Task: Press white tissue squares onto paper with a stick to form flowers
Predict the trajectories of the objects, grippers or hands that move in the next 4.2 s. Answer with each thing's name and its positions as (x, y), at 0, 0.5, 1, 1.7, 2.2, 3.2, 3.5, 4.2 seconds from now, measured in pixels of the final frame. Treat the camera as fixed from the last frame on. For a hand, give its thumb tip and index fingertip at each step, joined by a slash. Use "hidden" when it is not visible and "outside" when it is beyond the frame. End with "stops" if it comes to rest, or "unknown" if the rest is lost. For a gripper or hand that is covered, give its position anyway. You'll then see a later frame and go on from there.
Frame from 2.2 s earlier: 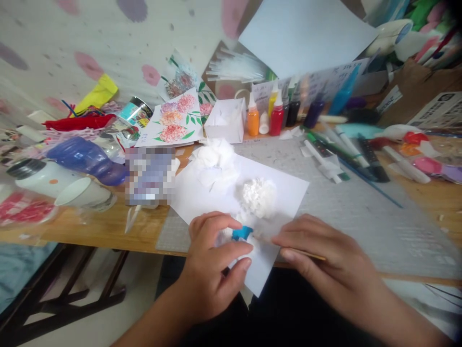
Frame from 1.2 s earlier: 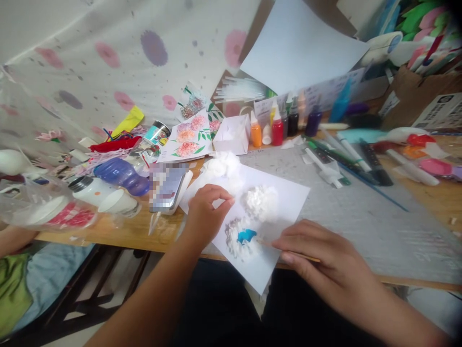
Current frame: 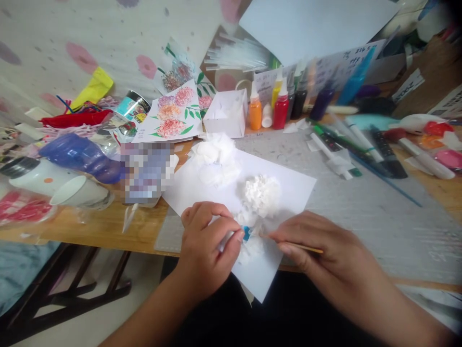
thin wooden stick: (290, 244) (294, 238) (300, 241) (289, 235) (289, 234) (312, 244) (316, 243) (317, 237)
white tissue square: hidden hidden hidden hidden hidden hidden (226, 172) (245, 219)
left hand: (235, 228)/(241, 234) (248, 248)/(257, 240) (248, 239)/(252, 227) (251, 241)/(252, 225) (251, 241)/(250, 228) (220, 182)/(221, 172) (224, 176)/(227, 175) (237, 212)/(243, 216)
right hand: (279, 246)/(268, 247) (289, 239)/(276, 237) (290, 241)/(275, 239) (280, 236)/(267, 232) (280, 236)/(266, 230) (305, 243)/(290, 242) (309, 244)/(292, 243) (310, 239)/(295, 234)

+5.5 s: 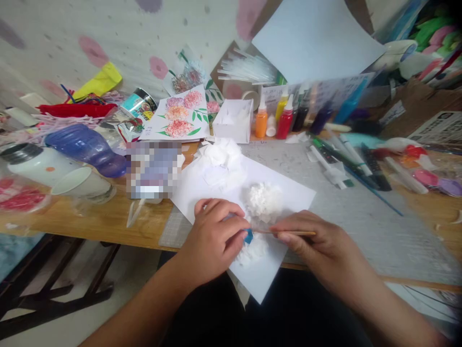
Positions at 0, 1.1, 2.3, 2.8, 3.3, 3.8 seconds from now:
thin wooden stick: (282, 231) (304, 228) (302, 234) (266, 225) (260, 219) (272, 218)
white tissue square: hidden hidden (250, 236) (248, 232) (247, 226) hidden
left hand: (242, 229)/(251, 231) (229, 187)/(233, 173) (244, 234)/(251, 237) (244, 233)/(248, 236) (242, 230)/(244, 229) (243, 217)/(242, 214)
right hand: (279, 233)/(270, 233) (301, 229)/(290, 227) (301, 232)/(291, 233) (266, 217)/(262, 229) (260, 211)/(262, 225) (283, 203)/(280, 220)

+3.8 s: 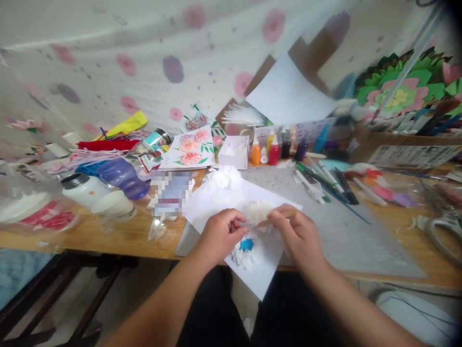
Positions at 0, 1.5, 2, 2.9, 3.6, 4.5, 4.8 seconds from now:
white tissue square: hidden hidden hidden hidden hidden (227, 175) (226, 186)
left hand: (244, 227)/(244, 224) (240, 237)/(242, 246) (240, 233)/(242, 241) (218, 214)/(221, 210) (225, 182)/(220, 177) (227, 179)/(225, 173) (225, 179)/(224, 181)
right hand: (273, 211)/(271, 224) (279, 212)/(277, 226) (257, 221)/(259, 235) (261, 213)/(260, 226) (262, 215)/(260, 229) (263, 213)/(262, 228) (267, 213)/(268, 226)

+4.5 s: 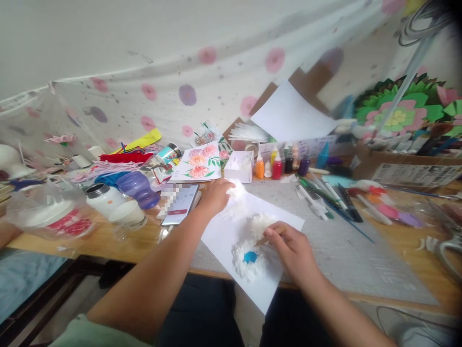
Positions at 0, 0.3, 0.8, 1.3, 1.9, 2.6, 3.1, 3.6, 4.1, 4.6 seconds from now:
thin wooden stick: (270, 236) (271, 236) (268, 240) (269, 238) (267, 244) (270, 248) (264, 240) (279, 234) stops
white tissue square: (233, 190) (231, 200) (244, 255) (256, 260) (253, 252) hidden hidden hidden hidden hidden
left hand: (232, 193)/(231, 187) (230, 194)/(229, 195) (247, 252)/(242, 252) (253, 254)/(249, 256) (251, 248)/(252, 250) (245, 248)/(246, 249) (248, 254)/(255, 255) (219, 205)/(222, 202) (224, 194)/(220, 190) (231, 202)/(227, 209)
right hand: (266, 228)/(265, 243) (270, 228)/(271, 242) (269, 231)/(272, 246) (271, 227)/(273, 242) (264, 237)/(265, 250) (269, 234)/(271, 253) (264, 232)/(264, 245) (278, 229)/(275, 240) stops

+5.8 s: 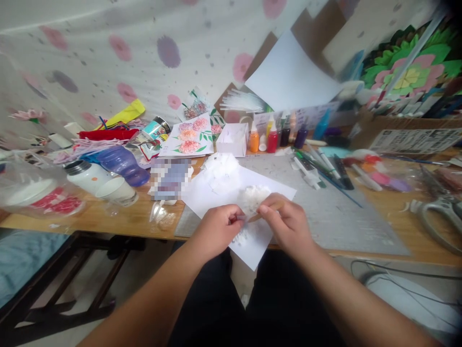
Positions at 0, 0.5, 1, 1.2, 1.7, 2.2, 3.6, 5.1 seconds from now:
thin wooden stick: (263, 214) (253, 217) (262, 213) (259, 214) (257, 215) (268, 209) (261, 214) (255, 217)
left hand: (243, 221)/(244, 227) (240, 216)/(240, 216) (237, 230)/(247, 230) (236, 228)/(246, 223) (230, 217)/(237, 214) (212, 194)/(218, 195) (242, 222)/(240, 221) (239, 237)/(248, 240)
right hand: (262, 206)/(263, 220) (250, 210)/(253, 221) (264, 200)/(264, 213) (259, 202)/(261, 216) (257, 203)/(263, 220) (267, 201)/(268, 213) (257, 208)/(256, 221) (254, 206)/(256, 219)

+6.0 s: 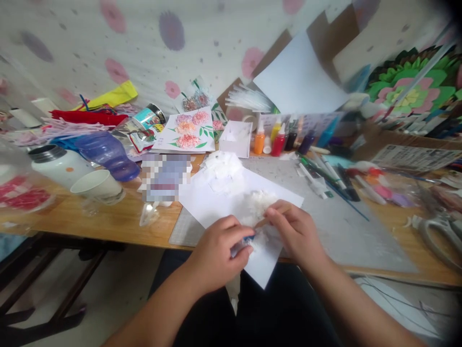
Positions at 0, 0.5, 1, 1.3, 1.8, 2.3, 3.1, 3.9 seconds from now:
thin wooden stick: (267, 221) (288, 217) (291, 218) (294, 219) (288, 219) (287, 218) (279, 226) (294, 230)
white tissue square: hidden hidden hidden hidden hidden hidden (245, 229) (255, 236)
left hand: (247, 249)/(257, 238) (217, 188)/(221, 185) (213, 177)/(218, 181) (217, 186)/(217, 188) (221, 202)/(218, 206) (214, 196)/(216, 188) (232, 222)/(232, 226) (243, 228)/(248, 232)
right hand: (270, 211)/(269, 225) (290, 217)/(283, 222) unknown

